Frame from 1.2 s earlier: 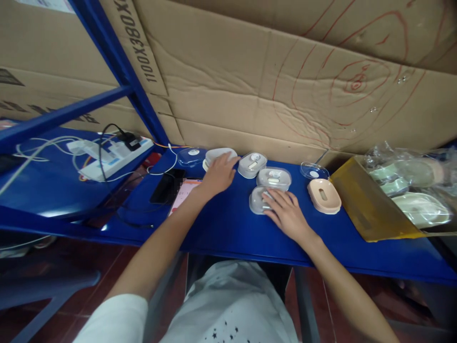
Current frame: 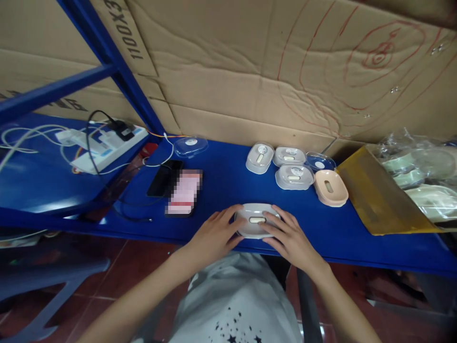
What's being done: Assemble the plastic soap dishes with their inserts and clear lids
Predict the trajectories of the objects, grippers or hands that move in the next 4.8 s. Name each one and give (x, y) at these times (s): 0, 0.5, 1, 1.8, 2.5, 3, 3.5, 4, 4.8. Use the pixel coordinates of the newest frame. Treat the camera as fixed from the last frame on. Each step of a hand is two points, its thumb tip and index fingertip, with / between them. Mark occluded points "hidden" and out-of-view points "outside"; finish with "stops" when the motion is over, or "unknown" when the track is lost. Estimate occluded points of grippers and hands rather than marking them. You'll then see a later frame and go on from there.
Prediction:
peach soap dish insert: (331, 187) (331, 187) (331, 187) (331, 187) (331, 187) (331, 187) (331, 187) (331, 187) (242, 215)
grey soap dish insert: (256, 220) (286, 199) (287, 201) (255, 224) (248, 225) (248, 225) (247, 225) (246, 203) (229, 168)
clear lid with sticker: (191, 146) (191, 146) (213, 164) (246, 191) (246, 190) (255, 190) (248, 220) (247, 199) (229, 165)
cream soap dish base: (256, 234) (252, 227) (251, 222) (253, 239) hidden hidden hidden hidden hidden
left hand: (239, 236)/(248, 225) (234, 222)/(238, 200) unknown
right hand: (267, 239)/(259, 225) (289, 216)/(282, 204) (267, 234)/(260, 221) (272, 245)/(258, 238) (275, 232)/(265, 220) (270, 213)/(271, 191) (259, 245)/(248, 235) (288, 220)/(287, 203) (316, 215)/(324, 199)

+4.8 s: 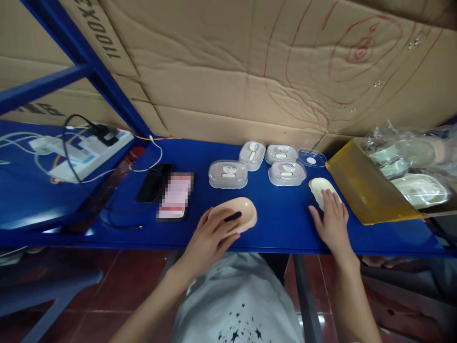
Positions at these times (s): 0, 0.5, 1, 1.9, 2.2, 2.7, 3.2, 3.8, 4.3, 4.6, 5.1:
peach soap dish insert: (236, 215) (226, 195) (225, 196) (228, 195) (250, 217) (246, 218) (250, 219) (249, 219) (260, 201) stops
grey soap dish insert: (287, 174) (287, 174) (287, 174) (287, 174) (287, 174) (287, 174) (287, 174) (287, 174) (283, 175) (310, 176) (304, 183)
grey soap dish insert: (228, 175) (228, 175) (228, 175) (228, 175) (228, 175) (228, 175) (228, 175) (228, 175) (219, 170) (223, 170) (233, 180)
clear lid with sticker: (288, 171) (288, 171) (288, 171) (288, 171) (288, 171) (288, 171) (288, 171) (288, 171) (284, 171) (311, 173) (320, 174)
clear lid with sticker: (228, 171) (228, 171) (228, 171) (228, 171) (228, 171) (228, 171) (228, 171) (228, 171) (219, 166) (222, 166) (222, 156)
clear lid with sticker: (311, 158) (311, 158) (322, 194) (316, 199) (316, 199) (316, 199) (296, 205) (252, 217) (263, 200) stops
cream soap dish base: (323, 193) (263, 218) (251, 224) (245, 231) (257, 200) stops
left hand: (235, 232)/(241, 223) (231, 221)/(240, 208) (236, 239)/(241, 237) (221, 213)/(226, 202) (232, 237)/(241, 226) (229, 238)/(241, 228) (235, 237)/(240, 219) (239, 238)/(240, 218) (231, 180)/(234, 164) (223, 179)/(221, 165) (229, 171)/(224, 159)
right hand: (309, 210)/(315, 194) (290, 215)/(285, 200) (315, 206)/(311, 201) (262, 244)/(255, 223) (265, 240)/(277, 212) (265, 239)/(254, 226) (301, 221)/(302, 205) (263, 241)/(255, 221) (291, 187)/(289, 172) (311, 185)/(314, 175) (313, 182)/(315, 174)

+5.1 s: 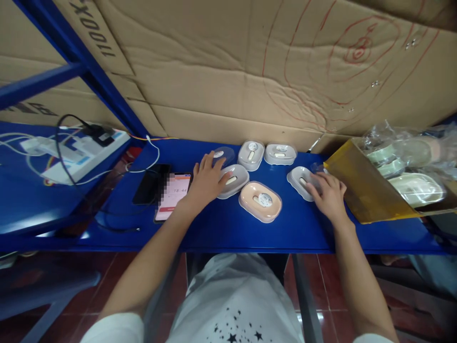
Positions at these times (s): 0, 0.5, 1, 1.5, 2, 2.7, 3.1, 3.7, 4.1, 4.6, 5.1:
peach soap dish insert: (260, 202) (260, 202) (260, 202) (266, 193) (264, 193) (277, 198) (280, 225) (280, 225) (280, 225) (280, 225) (287, 208)
grey soap dish insert: (303, 182) (301, 177) (313, 185) stops
grey soap dish insert: (281, 154) (281, 154) (281, 154) (281, 154) (281, 154) (281, 154) (281, 154) (276, 156) (293, 148) (319, 163) (319, 163)
grey soap dish insert: (251, 155) (251, 155) (251, 155) (251, 155) (251, 155) (251, 155) (252, 151) (250, 150) (244, 143) (236, 152) (236, 152)
grey soap dish insert: (232, 180) (235, 176) (220, 165) (213, 176) stops
clear lid with sticker: (318, 172) (327, 181) stops
clear lid with sticker: (281, 152) (281, 152) (281, 152) (281, 152) (281, 152) (281, 152) (280, 150) (301, 156) stops
clear lid with sticker: (251, 152) (251, 152) (251, 152) (251, 152) (251, 152) (251, 152) (252, 147) (236, 150) (224, 152) (207, 156) (207, 156)
clear lid with sticker: (221, 156) (193, 152) stops
clear lid with sticker: (262, 200) (262, 200) (260, 196) (282, 181) (272, 183) stops
cream soap dish base: (260, 202) (260, 202) (260, 202) (260, 202) (260, 202) (260, 202) (260, 202) (260, 202) (260, 202) (257, 203) (246, 223)
left hand: (228, 171)/(223, 159) (232, 182)/(231, 178) (235, 181)/(242, 172) (256, 218)/(258, 202) (255, 207)/(256, 207) (244, 150)/(240, 138) (262, 162)/(257, 154) (256, 158)/(253, 155) (243, 146)/(243, 139) (253, 194)/(257, 184) (233, 243)/(241, 237)
right hand: (312, 181)/(313, 173) (307, 182)/(305, 177) (264, 214)/(262, 192) (282, 190)/(282, 176) (268, 209)/(264, 195) (291, 176)/(282, 174) (281, 157)/(282, 147) (274, 163)/(273, 161) (302, 145)/(299, 146) (299, 197)/(289, 186) (283, 223)/(284, 211)

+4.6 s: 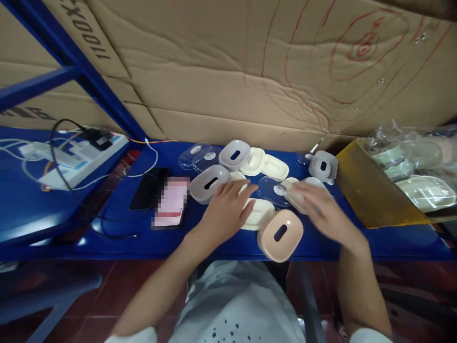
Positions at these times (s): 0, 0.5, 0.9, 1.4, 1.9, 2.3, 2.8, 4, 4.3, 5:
peach soap dish insert: (281, 234) (289, 214) (250, 227) (246, 234) (248, 231) (249, 230) (248, 231) (242, 227) (248, 205) (274, 181)
grey soap dish insert: (316, 188) (316, 188) (316, 188) (316, 188) (316, 188) (316, 188) (316, 188) (270, 200) (289, 224) (220, 237)
clear lid with sticker: (274, 191) (274, 191) (274, 191) (274, 191) (273, 194) (269, 205) (249, 229) (244, 224) (250, 202) (276, 178)
cream soap dish base: (256, 214) (245, 232) (244, 246) (244, 252) hidden hidden hidden hidden hidden hidden
cream soap dish base: (294, 191) (294, 191) (294, 191) (294, 191) (294, 191) (294, 191) (294, 191) (294, 191) (294, 191) (284, 221)
left hand: (252, 200)/(257, 189) (232, 251)/(241, 245) (239, 249)/(244, 234) (234, 255)/(232, 247) (239, 250)/(247, 237) (235, 246)/(240, 227) (235, 247)/(244, 230) (234, 241)/(233, 222) (245, 218)/(241, 200) (225, 250)/(228, 233)
right hand: (302, 202)/(291, 191) (285, 229)/(286, 216) (249, 259)/(243, 240) (261, 261)/(248, 246) (279, 209)/(274, 198) (277, 218)/(273, 203) (264, 253)/(251, 247) (278, 217)/(270, 206) (299, 243)/(288, 230) (294, 242)/(289, 234)

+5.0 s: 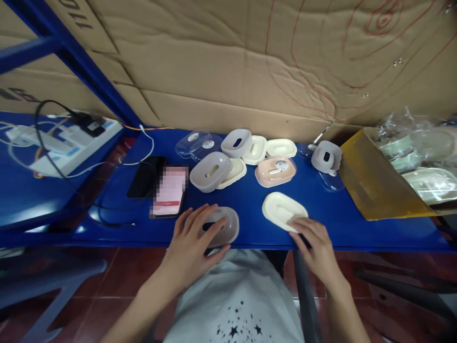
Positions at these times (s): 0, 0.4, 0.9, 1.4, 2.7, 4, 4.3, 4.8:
grey soap dish insert: (218, 227) (244, 214) (253, 218) (252, 215) (253, 215) (292, 199) (326, 187) (324, 182)
clear lid with sticker: (331, 179) (331, 179) (331, 179) (331, 179) (296, 200) (293, 196) (328, 184) (326, 179)
cream soap dish base: (285, 212) (263, 221) (254, 235) hidden hidden hidden hidden hidden
left hand: (224, 239)/(227, 223) (247, 233)/(244, 216) (243, 236)/(246, 221) (217, 187)/(218, 175) (241, 230)/(244, 210) (224, 202)/(222, 182) (219, 189)/(220, 176) (225, 192)/(224, 179)
right hand: (293, 233)/(289, 225) (269, 237)/(263, 224) (270, 235)/(265, 219) (269, 235)/(267, 214) (294, 214)/(304, 200) (295, 220)/(295, 204) (288, 216)/(285, 198) (323, 195)/(330, 178)

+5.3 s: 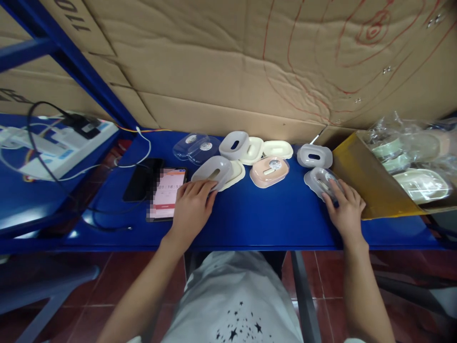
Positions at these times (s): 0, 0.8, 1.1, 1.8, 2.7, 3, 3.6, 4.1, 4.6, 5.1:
grey soap dish insert: (212, 174) (285, 202) (276, 209) (247, 203) (255, 214) (258, 215) (254, 214) (253, 214) (253, 215) (312, 196)
clear lid with sticker: (203, 150) (203, 150) (203, 150) (203, 150) (229, 187) (258, 212) (255, 212) (254, 212) (254, 212) (314, 194)
cream soap dish base: (234, 173) (230, 181) (250, 235) (247, 217) (254, 229) hidden hidden hidden hidden hidden
left hand: (215, 190)/(218, 184) (228, 205)/(231, 195) (238, 251)/(239, 241) (231, 171)/(229, 150) (230, 200)/(226, 179) (257, 230)/(258, 207) (257, 236)/(259, 207) (253, 232)/(255, 209) (254, 234)/(256, 209) (251, 180)/(257, 164)
right hand: (324, 195)/(331, 181) (291, 221)/(285, 210) (284, 230)/(277, 220) (259, 234)/(257, 212) (271, 232)/(268, 222) (270, 232)/(277, 211) (271, 225)/(262, 210) (270, 226)/(264, 207) (269, 227)/(265, 209) (287, 214)/(296, 196)

